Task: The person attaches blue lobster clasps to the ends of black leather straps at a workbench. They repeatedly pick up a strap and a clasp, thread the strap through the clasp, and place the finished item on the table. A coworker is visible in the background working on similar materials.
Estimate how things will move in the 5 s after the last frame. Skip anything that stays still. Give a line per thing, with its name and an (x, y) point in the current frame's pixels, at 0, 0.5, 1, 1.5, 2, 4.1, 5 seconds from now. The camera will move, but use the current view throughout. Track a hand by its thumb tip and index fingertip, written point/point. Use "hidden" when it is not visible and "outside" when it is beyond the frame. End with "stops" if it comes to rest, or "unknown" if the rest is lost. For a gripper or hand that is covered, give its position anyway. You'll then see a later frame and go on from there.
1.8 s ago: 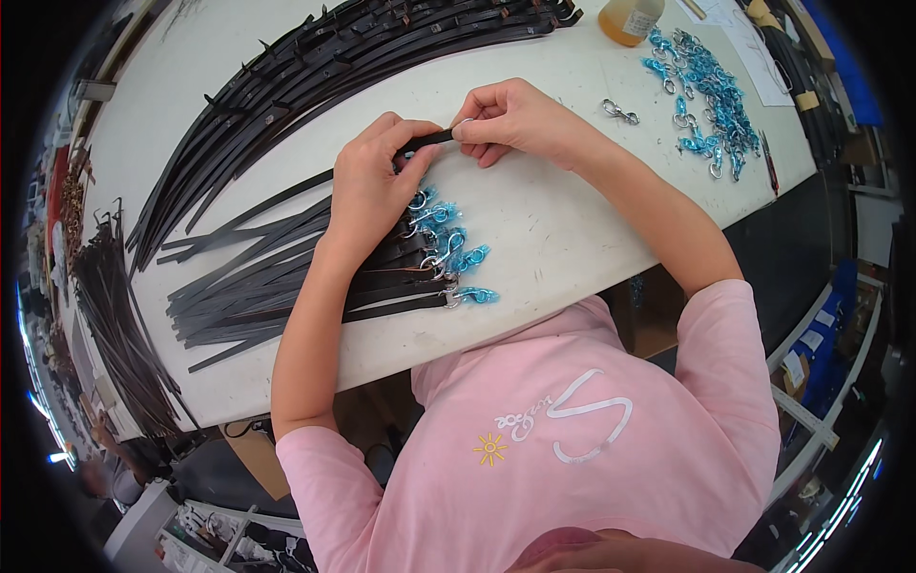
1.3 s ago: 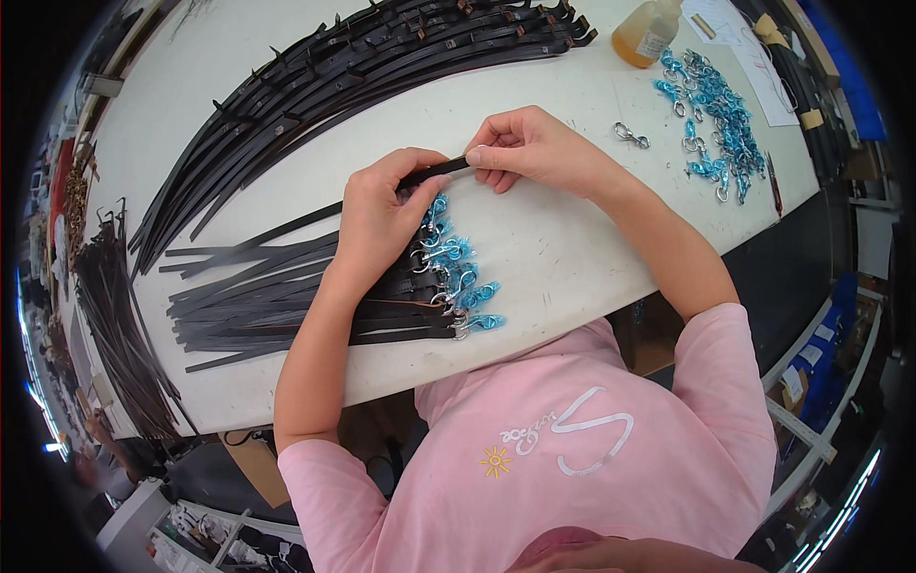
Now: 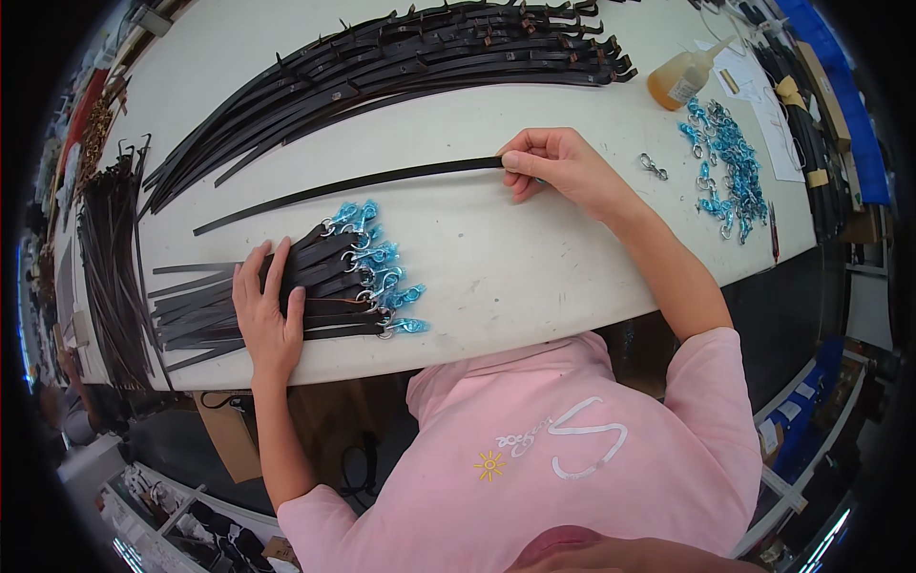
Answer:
bundle of black straps with blue clasps: (308, 294) (287, 290) stops
left hand: (304, 287)/(285, 241) (452, 189)/(460, 155) (466, 193)/(471, 172) (468, 185)/(471, 176) (469, 176)/(479, 181) (477, 172)/(473, 183) (479, 173)/(472, 183)
right hand: (504, 157)/(500, 165) (503, 162)/(500, 170) (503, 178)/(500, 183) (498, 175)/(495, 182) stops

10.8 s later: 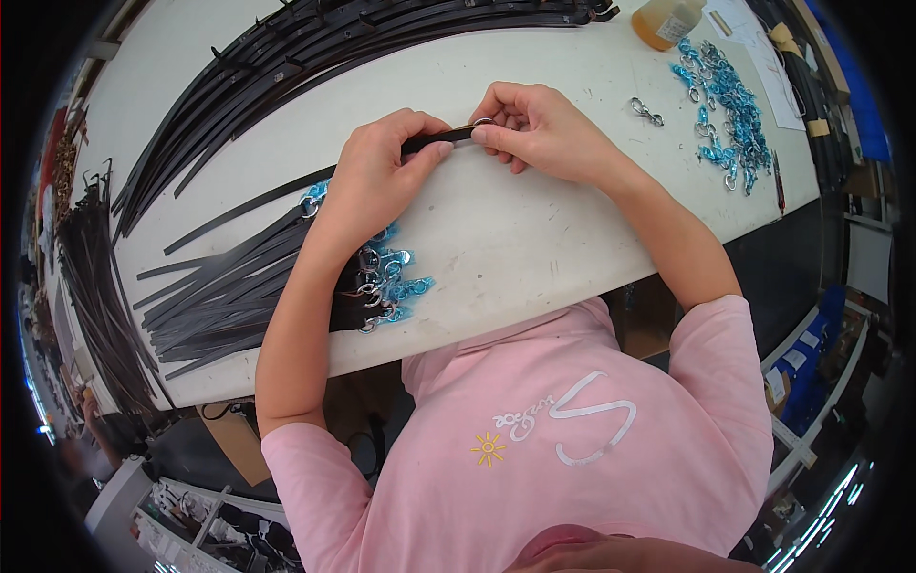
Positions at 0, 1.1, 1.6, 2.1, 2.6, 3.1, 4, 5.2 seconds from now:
black leather strap with clasp: (316, 176) (311, 176) (291, 178) (233, 282) hidden hidden hidden hidden
black leather strap: hidden hidden hidden hidden (382, 23) (513, 38) (306, 193) (310, 192)
left hand: (445, 149)/(438, 135) (438, 139)/(446, 145) (409, 123)/(408, 141) (175, 274)/(182, 304) (269, 160)/(265, 148) (276, 58)/(271, 106) (440, 141)/(447, 146) (445, 147)/(448, 149)
right hand: (476, 136)/(479, 133) (471, 131)/(474, 130) (464, 128)/(469, 131) (401, 202)/(400, 181) outside (705, 61)/(716, 64) (468, 147)/(467, 130) (494, 118)/(495, 104)

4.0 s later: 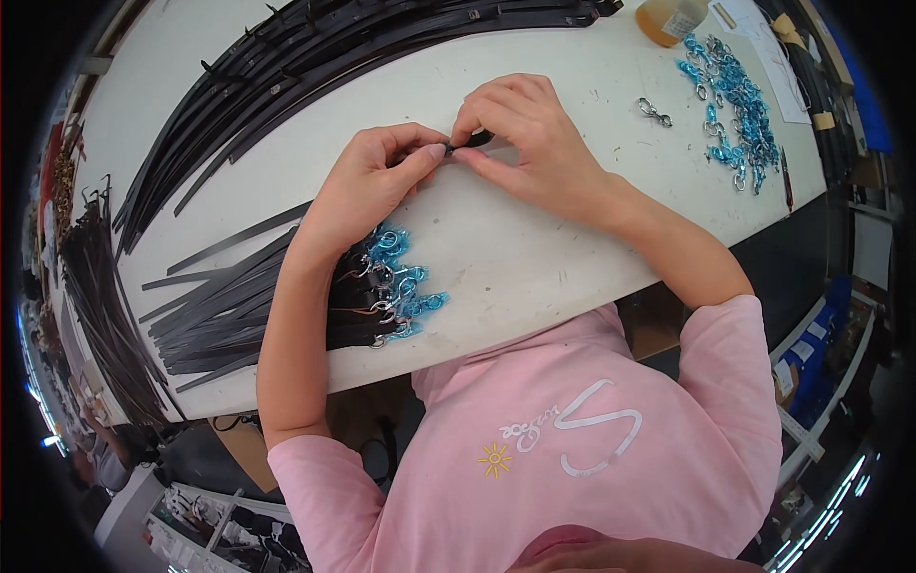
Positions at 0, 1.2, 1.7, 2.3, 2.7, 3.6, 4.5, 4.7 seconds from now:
black leather strap: (306, 209) (311, 207) (319, 201) (304, 207) (312, 203) (317, 189) stops
right hand: (472, 155)/(471, 138) (498, 126)/(499, 110) (479, 140)/(479, 134) (476, 146)/(476, 139) (519, 133)/(514, 132) (467, 143)/(473, 151) (467, 162)/(455, 145) (466, 158)/(461, 147)

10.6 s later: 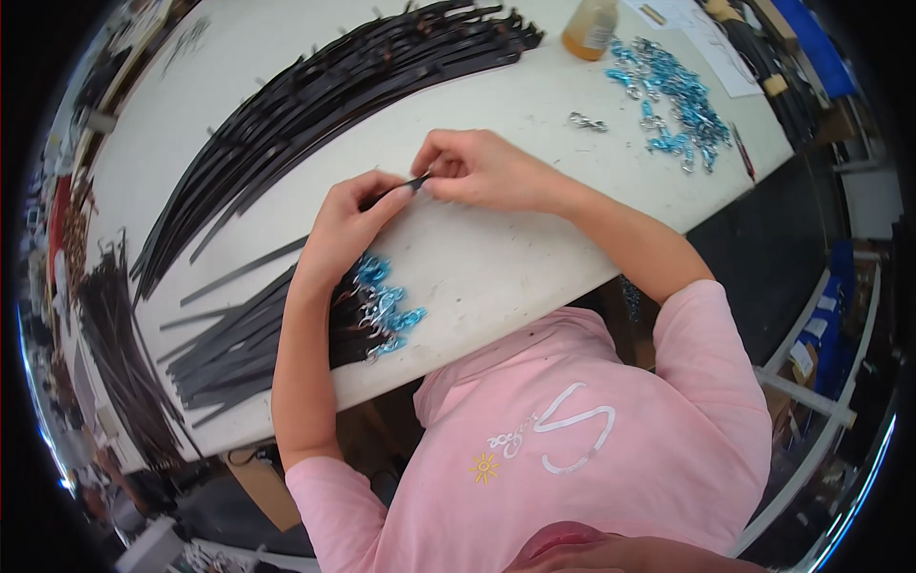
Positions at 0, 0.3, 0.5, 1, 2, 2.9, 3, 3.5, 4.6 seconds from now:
blue lobster clasp: (648, 115) (648, 115) (643, 113) (631, 110) (405, 192) (411, 184) (421, 147) (414, 179) hidden
left hand: (406, 195)/(407, 197) (395, 198)/(396, 199) (399, 204)/(399, 193) (380, 200)/(382, 187) (394, 194)/(403, 211) (404, 197)/(407, 204) (395, 199)/(393, 195) (401, 211)/(392, 178) (427, 219)/(415, 180)
right hand: (434, 188)/(424, 173) (507, 124)/(500, 104) (590, 131)/(585, 115) (631, 115)/(637, 102) (425, 179)/(419, 184) (418, 183)/(416, 185) (436, 149)/(430, 151) (427, 171)/(425, 177) (418, 194)/(415, 209)

